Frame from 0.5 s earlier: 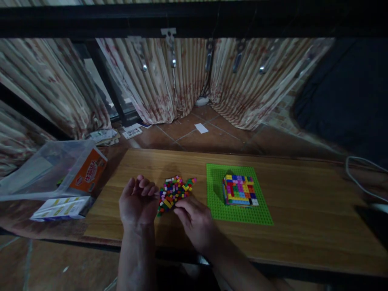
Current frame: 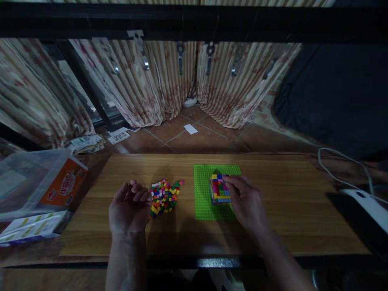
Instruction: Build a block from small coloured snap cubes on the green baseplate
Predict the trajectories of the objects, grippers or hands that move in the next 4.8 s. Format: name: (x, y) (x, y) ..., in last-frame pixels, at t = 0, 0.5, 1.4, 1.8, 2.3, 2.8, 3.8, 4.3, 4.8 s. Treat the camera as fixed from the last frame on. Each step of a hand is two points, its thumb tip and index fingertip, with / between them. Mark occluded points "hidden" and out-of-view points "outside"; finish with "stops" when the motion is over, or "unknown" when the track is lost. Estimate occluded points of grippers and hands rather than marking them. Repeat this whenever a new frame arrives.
small green snap cube: hidden hidden hidden hidden hidden hidden (198, 193) (224, 183) (224, 183)
right hand: (228, 183)/(220, 180) (225, 183)/(221, 179) (227, 180)/(229, 175) (226, 180)/(225, 178) (229, 179)/(229, 174) (179, 210)/(172, 208) (200, 196)/(196, 194) (227, 184)/(225, 183) (226, 184)/(227, 180)

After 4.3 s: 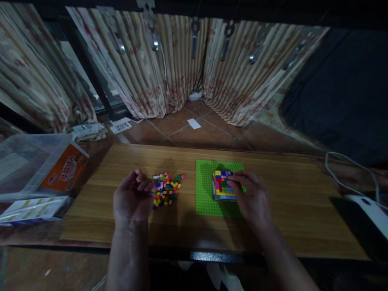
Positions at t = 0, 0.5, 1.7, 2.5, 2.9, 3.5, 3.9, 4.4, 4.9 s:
small yellow snap cube: hidden hidden hidden hidden hidden hidden hidden (175, 200) (225, 178)
right hand: (231, 181)/(228, 180) (230, 181)/(230, 177) (230, 177)/(231, 170) (243, 176)/(241, 171) (186, 204)/(179, 202) (177, 199)/(172, 200) (177, 203)/(174, 204) (177, 202)/(173, 203) (227, 182)/(221, 177)

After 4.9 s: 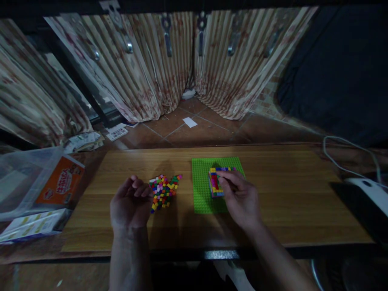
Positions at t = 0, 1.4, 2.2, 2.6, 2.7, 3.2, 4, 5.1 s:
small yellow snap cube: (219, 175) (213, 181) hidden hidden hidden hidden hidden hidden
small yellow snap cube: hidden hidden hidden hidden hidden (166, 207) (220, 177) (227, 176)
left hand: (133, 181)/(132, 180) (132, 181)/(132, 180) (129, 182)/(129, 181) (117, 185)/(115, 186) (115, 186)/(112, 187) (114, 187)/(111, 187) (123, 185)/(120, 184) (130, 183)/(127, 181)
right hand: (222, 179)/(215, 175) (215, 183)/(213, 183) (213, 187)/(210, 185) (174, 213)/(170, 214) (171, 213)/(168, 213) (167, 208)/(169, 209) (223, 181)/(217, 178) (231, 177)/(225, 176)

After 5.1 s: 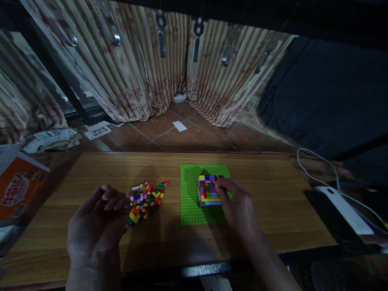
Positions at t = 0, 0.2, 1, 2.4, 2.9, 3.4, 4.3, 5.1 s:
small red snap cube: hidden hidden hidden hidden hidden (167, 204) (216, 185) (205, 185)
left hand: (106, 193)/(102, 191) (105, 194)/(101, 191) (104, 193)/(101, 192) (69, 204)/(64, 206) (59, 208)/(53, 210) (95, 197)/(90, 196) (200, 190)/(199, 189) (201, 187)/(201, 186)
right hand: (219, 186)/(214, 185) (218, 185)/(214, 185) (223, 181)/(222, 178) (139, 238)/(131, 238) (123, 238)/(120, 240) (171, 206)/(165, 205) (218, 187)/(215, 185) (208, 187)/(203, 186)

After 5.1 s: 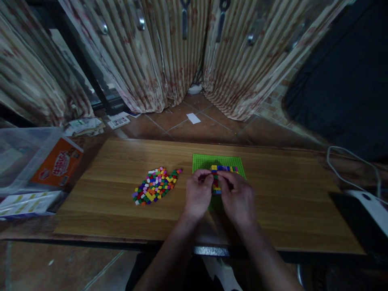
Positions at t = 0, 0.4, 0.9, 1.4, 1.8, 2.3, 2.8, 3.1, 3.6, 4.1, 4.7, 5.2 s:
left hand: (213, 176)/(213, 174) (213, 176)/(214, 171) (213, 177)/(214, 171) (214, 175)/(214, 169) (217, 174)/(214, 164) (217, 173)/(214, 164) (218, 173)/(214, 164) (218, 173)/(215, 164) (217, 171)/(215, 165) (221, 175)/(218, 165) (201, 167)/(198, 161) (155, 164)/(154, 161)
right hand: (221, 176)/(215, 175) (221, 176)/(218, 174) (221, 178)/(215, 177) (219, 176)/(216, 176) (221, 176)/(228, 165) (220, 175)/(227, 165) (220, 176)/(226, 164) (219, 176)/(225, 165) (224, 175)/(226, 164) (228, 171)/(227, 165) (214, 183)/(209, 175) (182, 176)/(175, 167)

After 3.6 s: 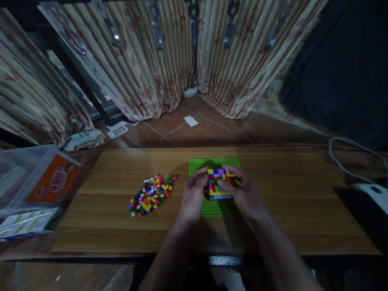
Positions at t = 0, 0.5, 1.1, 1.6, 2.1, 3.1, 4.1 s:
left hand: (210, 176)/(210, 170) (216, 180)/(213, 170) (193, 174)/(192, 167) (147, 174)/(146, 172) (151, 174)/(151, 172) (169, 173)/(169, 170) (209, 184)/(210, 184)
right hand: (219, 180)/(221, 168) (222, 176)/(222, 169) (206, 191)/(200, 182) (178, 184)/(171, 174) (176, 187)/(171, 189) (210, 186)/(206, 180) (219, 182)/(216, 181)

